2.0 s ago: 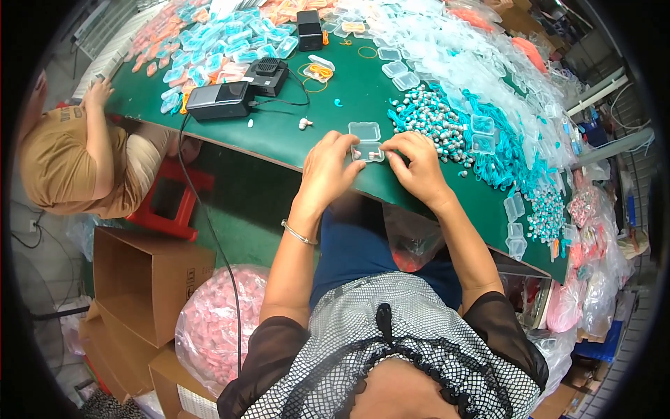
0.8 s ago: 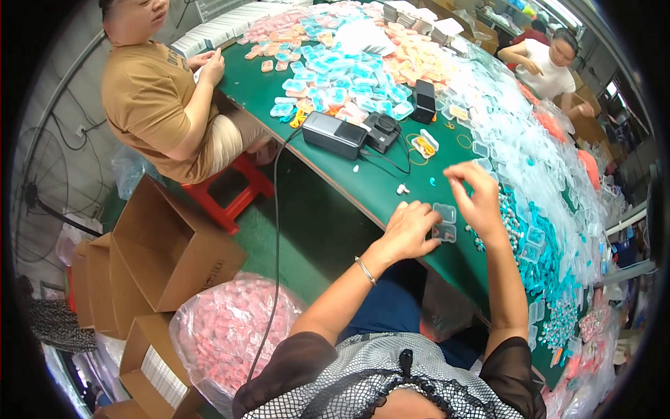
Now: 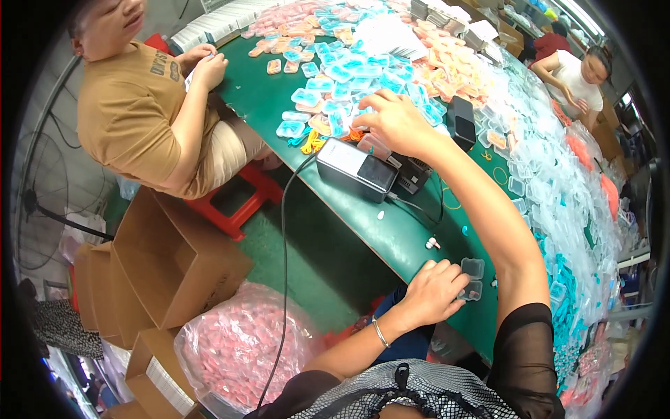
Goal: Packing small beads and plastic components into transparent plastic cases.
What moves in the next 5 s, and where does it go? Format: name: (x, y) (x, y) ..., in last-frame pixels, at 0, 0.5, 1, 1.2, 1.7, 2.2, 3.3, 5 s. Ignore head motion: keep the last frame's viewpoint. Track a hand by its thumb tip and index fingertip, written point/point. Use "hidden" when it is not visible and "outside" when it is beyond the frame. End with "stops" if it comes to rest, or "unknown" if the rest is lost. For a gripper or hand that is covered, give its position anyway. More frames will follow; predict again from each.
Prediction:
clear hinged plastic case: (471, 280) (471, 282) (473, 282) (472, 281) (469, 282) (468, 272) (467, 273) (366, 132)
pink cord bundle: hidden hidden hidden hidden (404, 94) (482, 263) (463, 279) hidden
left hand: (460, 302)/(465, 280) (460, 307)/(467, 286) (461, 307)/(467, 286) (459, 306)/(466, 286) (460, 305)/(464, 285) (455, 292)/(459, 275) (453, 293)/(457, 275) (366, 139)/(358, 130)
right hand: (373, 130)/(358, 123) (389, 110)/(374, 105) (389, 126)/(388, 121) (381, 124)/(381, 121) (404, 88)/(401, 93) (481, 267)/(482, 257) (476, 262)/(480, 252) (462, 285)/(460, 281)

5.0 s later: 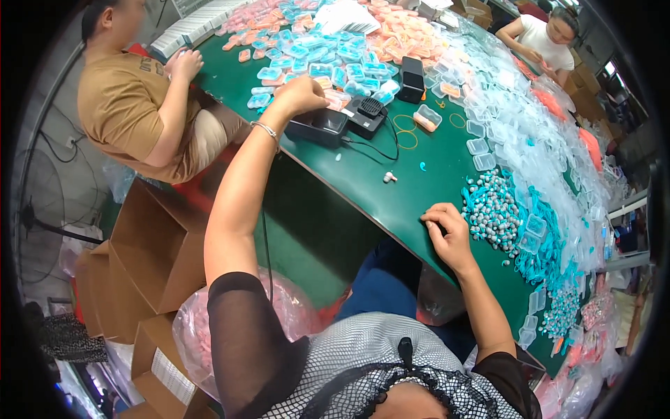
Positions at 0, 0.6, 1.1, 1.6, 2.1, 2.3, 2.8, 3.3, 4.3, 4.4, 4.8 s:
clear hinged plastic case: (533, 234) (533, 234) (533, 234) (524, 229) (497, 289) (494, 293) (499, 294) stops
clear hinged plastic case: hidden hidden hidden (564, 258) (564, 258) (564, 258) (564, 258) (564, 258) (567, 228) (576, 229) (576, 229)
teal and grey earplug bead: hidden hidden hidden hidden (457, 251) (465, 263) (475, 273) (468, 270) (466, 268) (468, 269) hidden
left hand: (323, 104)/(316, 99) (430, 205)/(422, 200) (426, 230)/(428, 224) (443, 241)/(445, 238) (458, 254)/(459, 249) (464, 263)/(465, 257) (474, 272)/(474, 266) (467, 268)/(469, 265) stops
right hand: (430, 224)/(426, 219) (434, 211)/(433, 201) (489, 250)/(488, 244) (527, 233)/(536, 209) (511, 287)/(514, 278) (507, 297)/(515, 286) (485, 306)/(503, 300) (537, 307)/(543, 302) (562, 219)/(569, 214) (543, 248)/(551, 239) (553, 265)/(562, 258)

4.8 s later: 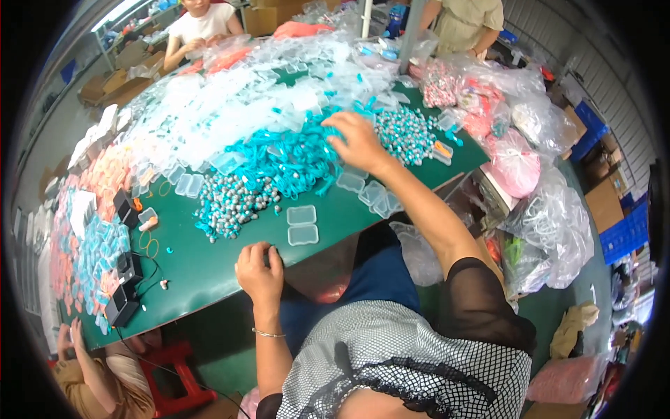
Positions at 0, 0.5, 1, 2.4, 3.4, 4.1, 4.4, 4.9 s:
teal and grey earplug bead: hidden (384, 163) (329, 222) (310, 238) (310, 238) hidden hidden hidden
teal cord bundle: hidden hidden hidden (307, 178) (311, 184) (300, 238) stops
left hand: (271, 249)/(268, 248) (271, 247)/(267, 247) (285, 239)/(282, 236) (305, 251)/(291, 233) stops
right hand: (332, 139)/(328, 126) (388, 166)/(387, 163) (338, 224)/(337, 219) (303, 180)/(303, 172) (308, 181)/(307, 174) (313, 232)/(307, 226) (315, 235)/(307, 232) (328, 234)/(309, 227)

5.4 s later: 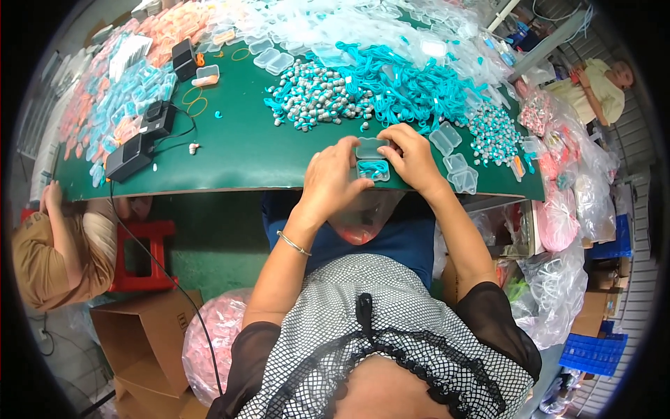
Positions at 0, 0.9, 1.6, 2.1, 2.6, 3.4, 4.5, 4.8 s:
clear hinged plastic case: (372, 161) (369, 171) (366, 170) (369, 170) (369, 172) (366, 170) (219, 145) (219, 145)
clear hinged plastic case: (460, 173) (460, 173) (460, 173) (460, 173) (460, 173) (460, 173) (449, 166) (440, 166)
left hand: (369, 184)/(359, 147) (355, 182)/(346, 166) (348, 183)/(343, 165) (353, 178)/(357, 155) (357, 177)/(355, 159) (361, 181)/(356, 163) (349, 170)/(350, 158) (374, 179)/(379, 168)
right hand: (383, 149)/(380, 138) (373, 172)/(375, 161) (371, 179)/(373, 168) (369, 182)/(372, 170) (368, 181)/(372, 164) (385, 179)/(385, 157) (446, 189)/(455, 163) (440, 186)/(447, 164)

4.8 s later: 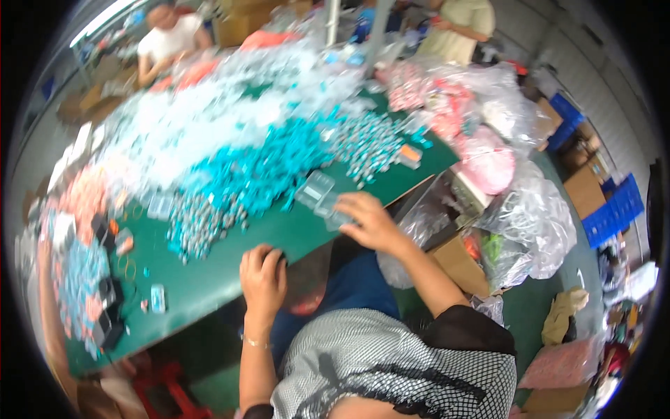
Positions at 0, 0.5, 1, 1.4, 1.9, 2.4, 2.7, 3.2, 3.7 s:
clear hinged plastic case: (333, 213) (343, 199) (334, 205) (281, 247) (258, 256) stops
teal and grey earplug bead: hidden hidden hidden hidden (250, 212) (245, 238) (249, 247) (255, 257) (259, 264)
teal and grey earplug bead: hidden hidden hidden hidden hidden hidden hidden (367, 182) (287, 244)
left hand: (281, 261)/(278, 252) (291, 259)/(290, 250) (301, 245)/(287, 222) (278, 268)/(264, 240) (277, 271)/(267, 270) (247, 244)/(244, 235) (249, 250)/(245, 243) (254, 262)/(250, 254) (255, 267)/(254, 259)
right hand: (344, 228)/(337, 207) (340, 212)/(340, 196) (334, 192)/(328, 184) (277, 229)/(272, 228) (261, 215)/(254, 210) (253, 239)/(248, 233) (289, 224)/(284, 219) (371, 183)/(368, 179) (291, 247)/(287, 239)

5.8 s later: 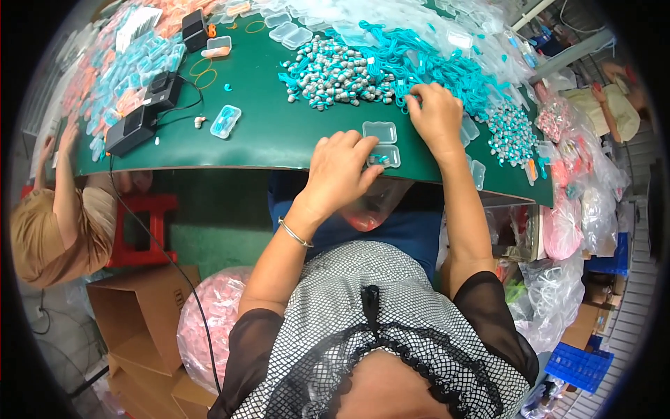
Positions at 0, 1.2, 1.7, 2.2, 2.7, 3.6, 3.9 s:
clear hinged plastic case: (381, 145) (379, 147) (383, 148) (388, 165) (249, 130) stops
clear hinged plastic case: (474, 173) (474, 173) (474, 173) (474, 173) (461, 166) (402, 137) (401, 143)
teal cord bundle: (406, 100) (379, 157) (383, 157) hidden hidden hidden hidden
left hand: (378, 168)/(375, 142) (376, 173)/(371, 146) (380, 169)/(374, 137) (382, 171)/(376, 158) (245, 144)/(233, 130) (359, 111)/(365, 104) (365, 118)/(366, 114)
right hand: (407, 100)/(412, 94) (394, 155)/(391, 147) (393, 136)/(391, 123) (390, 172)/(389, 156) (450, 173)/(456, 160) (398, 145)/(399, 134) (456, 147)/(455, 140)

